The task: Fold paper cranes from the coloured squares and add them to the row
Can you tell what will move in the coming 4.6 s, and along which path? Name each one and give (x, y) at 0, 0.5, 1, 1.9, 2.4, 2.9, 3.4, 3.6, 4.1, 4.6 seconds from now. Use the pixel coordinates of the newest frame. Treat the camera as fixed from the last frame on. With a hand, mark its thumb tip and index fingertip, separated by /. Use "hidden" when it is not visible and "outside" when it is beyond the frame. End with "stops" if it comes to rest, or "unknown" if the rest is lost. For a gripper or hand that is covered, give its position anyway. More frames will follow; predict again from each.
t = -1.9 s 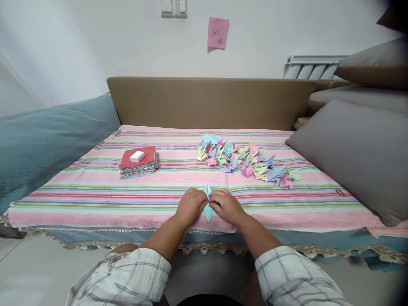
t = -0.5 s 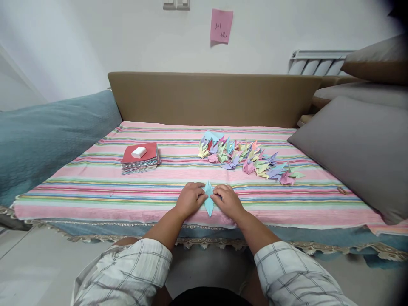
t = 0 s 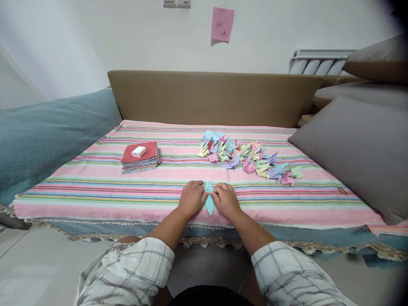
left hand: (208, 193)/(205, 196) (207, 193)/(204, 197) (208, 194)/(204, 197) (207, 194)/(203, 196) (206, 194)/(207, 188) (206, 195)/(207, 188) (207, 194)/(207, 185) (208, 193)/(207, 185) (214, 199)/(210, 184) (210, 190)/(203, 189)
right hand: (212, 193)/(213, 197) (212, 195)/(213, 196) (211, 194)/(213, 198) (212, 194)/(213, 191) (212, 194)/(211, 190) (213, 194)/(211, 190) (214, 194)/(211, 185) (212, 192)/(211, 184) (213, 188)/(218, 196) (211, 191)/(212, 188)

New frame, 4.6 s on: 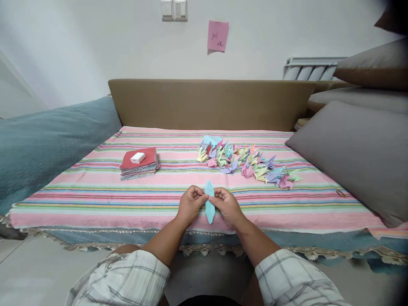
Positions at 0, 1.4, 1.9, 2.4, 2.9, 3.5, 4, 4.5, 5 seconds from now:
light blue paper crane: (210, 202) (209, 207) (208, 202) (207, 196) stops
left hand: (209, 196)/(202, 195) (205, 205)/(208, 206) (208, 208)/(208, 208) (206, 203)/(203, 205) (206, 203)/(204, 204) (206, 203)/(204, 198) (206, 204)/(205, 198) (207, 204)/(205, 195) (207, 201)/(204, 199)
right hand: (210, 197)/(211, 194) (216, 206)/(208, 206) (212, 211)/(210, 206) (211, 202)/(212, 206) (211, 198)/(212, 204) (212, 199)/(212, 199) (210, 199)/(209, 195) (213, 200)/(211, 192) (211, 199)/(209, 195)

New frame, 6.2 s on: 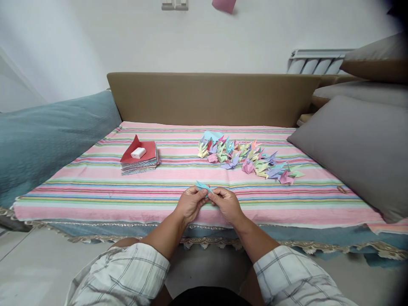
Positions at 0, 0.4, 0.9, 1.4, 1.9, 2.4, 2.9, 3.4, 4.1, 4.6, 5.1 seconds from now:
light blue paper crane: (204, 187) (204, 188) (207, 187) (205, 186) (209, 185) (212, 188) (211, 189) (213, 188) (213, 189) (209, 196) (211, 195)
left hand: (207, 191)/(206, 190) (208, 191)/(207, 189) (207, 189)/(206, 187) (208, 191)/(202, 193) (210, 192)/(208, 190) (211, 195)/(212, 192) (213, 194)/(208, 193) (212, 197)/(209, 192) (214, 197)/(210, 191) (209, 192)/(206, 194) (210, 191)/(209, 195)
right hand: (209, 194)/(210, 197) (209, 194)/(209, 192) (211, 190)/(211, 189) (213, 193)/(212, 191) (212, 191)/(211, 189) (214, 191)/(213, 189) (213, 193)/(211, 192) (214, 191)/(211, 192) (214, 194)/(212, 192) (209, 199)/(209, 200) (210, 197)/(211, 199)

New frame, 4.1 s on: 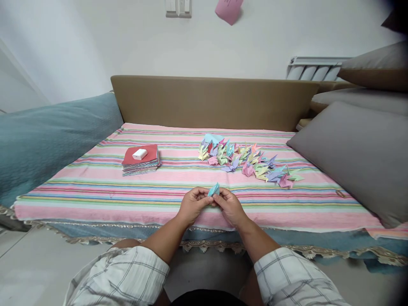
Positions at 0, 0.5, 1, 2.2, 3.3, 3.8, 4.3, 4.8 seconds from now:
light blue paper crane: (214, 191) (210, 198) (211, 197) (211, 200) (212, 201) (213, 203) stops
left hand: (214, 199)/(210, 194) (210, 194)/(206, 196) (211, 194)/(209, 198) (213, 197)/(207, 201) (212, 198)/(211, 199) (212, 201)/(213, 203) stops
right hand: (214, 196)/(212, 194) (210, 201)/(210, 202) (211, 199)/(211, 201) (211, 203)/(213, 205) (217, 197)/(216, 197) (217, 199)/(214, 196) (215, 203)/(211, 193) (213, 204)/(213, 196)

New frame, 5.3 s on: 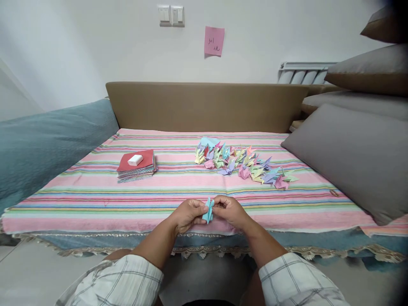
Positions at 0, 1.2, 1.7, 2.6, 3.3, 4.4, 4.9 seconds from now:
light blue paper crane: (208, 211) (211, 214) (211, 215) (212, 216) (211, 207) (208, 203) (206, 201)
left hand: (210, 208)/(209, 212) (212, 210)/(211, 215) (213, 211)/(211, 216) (215, 212)/(213, 217) (212, 204)/(212, 206) (211, 203)/(208, 204) (210, 201)/(208, 203)
right hand: (209, 211)/(212, 207) (214, 211)/(215, 210) (216, 213)/(214, 211) (214, 217)/(218, 212) (215, 204)/(211, 201) (213, 203)/(213, 203) (209, 205)/(212, 197)

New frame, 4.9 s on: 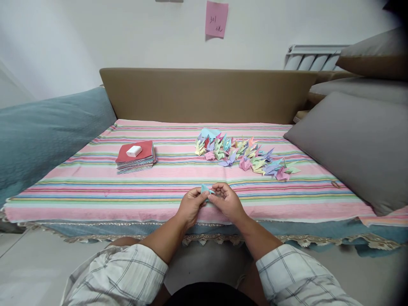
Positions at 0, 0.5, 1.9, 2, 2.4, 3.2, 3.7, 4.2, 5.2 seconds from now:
light blue paper crane: (206, 192) (204, 194) (210, 186) (211, 187) (212, 186) (211, 188) stops
right hand: (209, 196)/(212, 188) (205, 200)/(211, 204) (210, 195)/(210, 195) (210, 195)/(209, 198) (211, 195)/(211, 199) (220, 187)/(215, 183) (216, 191)/(214, 191) (212, 194)/(213, 193) (213, 189)/(212, 189)

